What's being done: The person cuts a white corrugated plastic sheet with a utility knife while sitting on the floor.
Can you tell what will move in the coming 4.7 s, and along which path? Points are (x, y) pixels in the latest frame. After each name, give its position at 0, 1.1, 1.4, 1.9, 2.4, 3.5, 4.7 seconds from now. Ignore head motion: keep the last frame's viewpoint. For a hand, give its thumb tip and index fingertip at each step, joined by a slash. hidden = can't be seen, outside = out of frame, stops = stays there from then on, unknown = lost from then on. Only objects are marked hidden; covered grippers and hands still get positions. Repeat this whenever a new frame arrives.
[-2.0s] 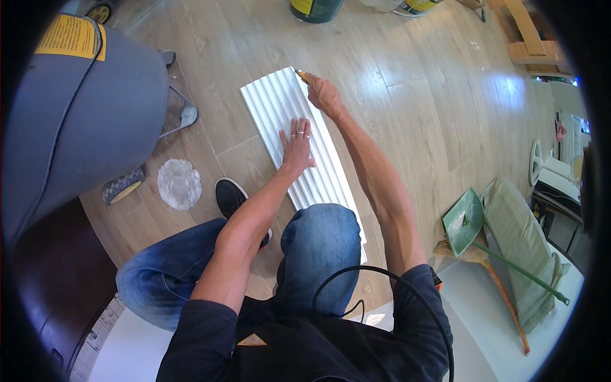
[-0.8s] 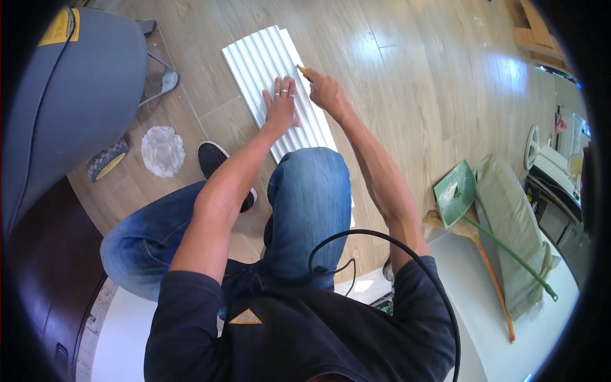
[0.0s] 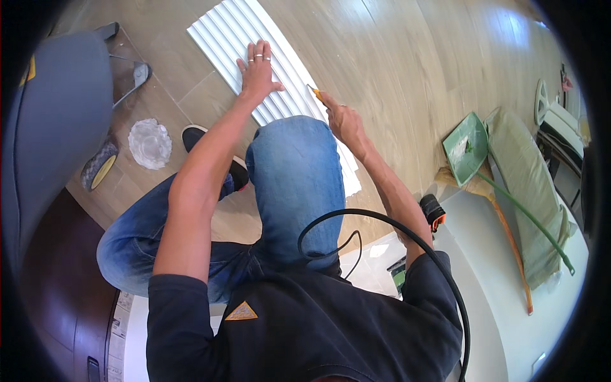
yellow utility knife: (319, 95) (356, 174) (358, 180) (362, 184) (398, 210) (378, 203) (377, 201)
left hand: (282, 87)/(266, 43) (279, 85)/(263, 42) (278, 84)/(263, 42) (266, 84)/(252, 44) (279, 84)/(261, 38) (284, 84)/(268, 39) unknown
right hand: (332, 111)/(323, 94) (361, 189)/(360, 172) (363, 194)/(362, 178) (364, 202)/(367, 188) (384, 220)/(405, 213) (364, 213)/(390, 211) (366, 209)/(393, 204)

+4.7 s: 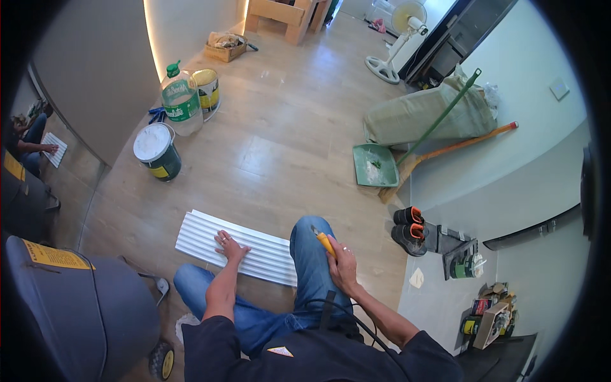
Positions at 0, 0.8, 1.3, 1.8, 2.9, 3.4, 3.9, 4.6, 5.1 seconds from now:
yellow utility knife: (326, 244) (284, 204) (279, 217) (274, 216) (278, 221) (251, 201) (203, 209) (199, 211) (196, 212)
right hand: (329, 254)/(331, 235) (296, 216)/(289, 197) (292, 224)/(284, 211) (291, 223)/(279, 212) (295, 226)/(283, 216) (258, 206)/(251, 196) (208, 211)/(202, 206) (204, 214)/(199, 209) (201, 214)/(197, 213)

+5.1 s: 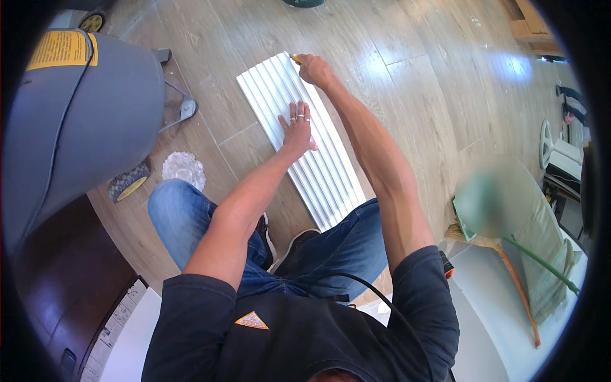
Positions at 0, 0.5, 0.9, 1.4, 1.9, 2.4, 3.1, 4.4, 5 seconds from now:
yellow utility knife: (297, 60) (306, 72) (321, 97) (339, 133) (353, 168) (367, 211) (375, 238) (305, 65) (299, 63)
right hand: (302, 68)/(298, 61) (312, 81)/(308, 75) (328, 105)/(320, 93) (347, 145)/(341, 129) (360, 185)/(356, 168) (372, 225)/(371, 209) (379, 252)/(380, 236) (311, 73)/(307, 61) (305, 71)/(299, 60)

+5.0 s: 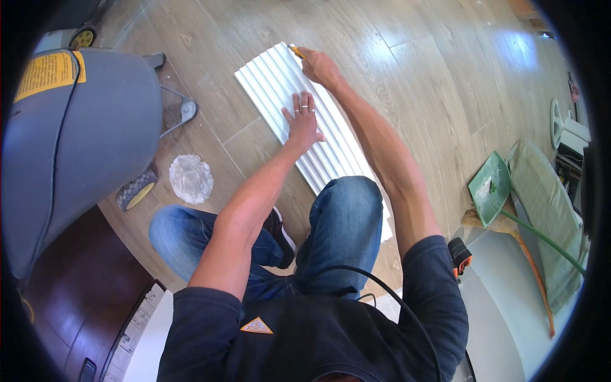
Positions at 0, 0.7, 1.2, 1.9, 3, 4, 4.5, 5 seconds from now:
yellow utility knife: (298, 53) (325, 90) (361, 154) (389, 221) (317, 66) (298, 56) (320, 86) (350, 139)
right hand: (305, 60)/(297, 50) (333, 102)/(327, 89) (370, 170)/(364, 152) (393, 235)/(393, 219) (322, 73)/(320, 60) (306, 66)/(300, 53) (328, 99)/(322, 84) (360, 155)/(355, 137)

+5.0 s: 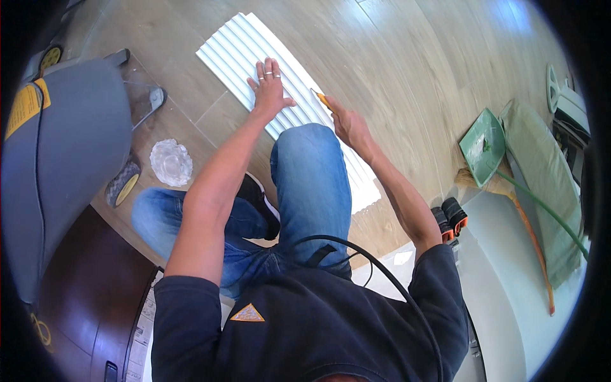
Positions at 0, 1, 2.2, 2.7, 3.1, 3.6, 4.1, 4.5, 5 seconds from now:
yellow utility knife: (324, 100) (371, 176) (310, 63) (260, 20) (259, 23) (287, 53) (333, 112) (356, 150) (377, 185)
right hand: (335, 117)/(328, 98) (377, 191)/(377, 175) (317, 81)/(316, 60) (267, 30)/(265, 17) (268, 32)/(262, 20) (299, 67)/(291, 50) (343, 128)/(338, 108) (363, 165)/(360, 146) (381, 197)/(381, 180)

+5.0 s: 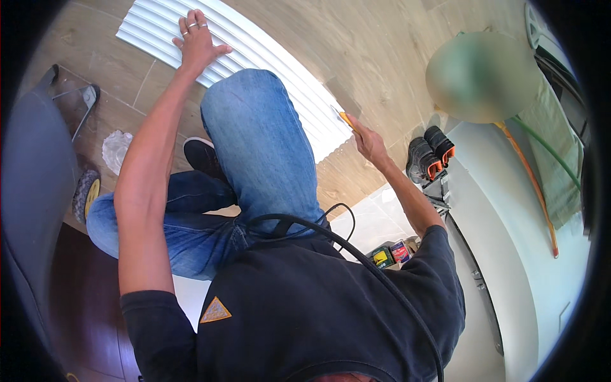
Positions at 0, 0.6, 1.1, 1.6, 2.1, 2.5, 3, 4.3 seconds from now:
yellow utility knife: (347, 119) (348, 121) outside outside outside outside (242, 18) (351, 124)
right hand: (353, 132)/(350, 113) (354, 135)/(352, 117) outside outside outside outside (257, 28)/(245, 13) (357, 137)/(354, 117)

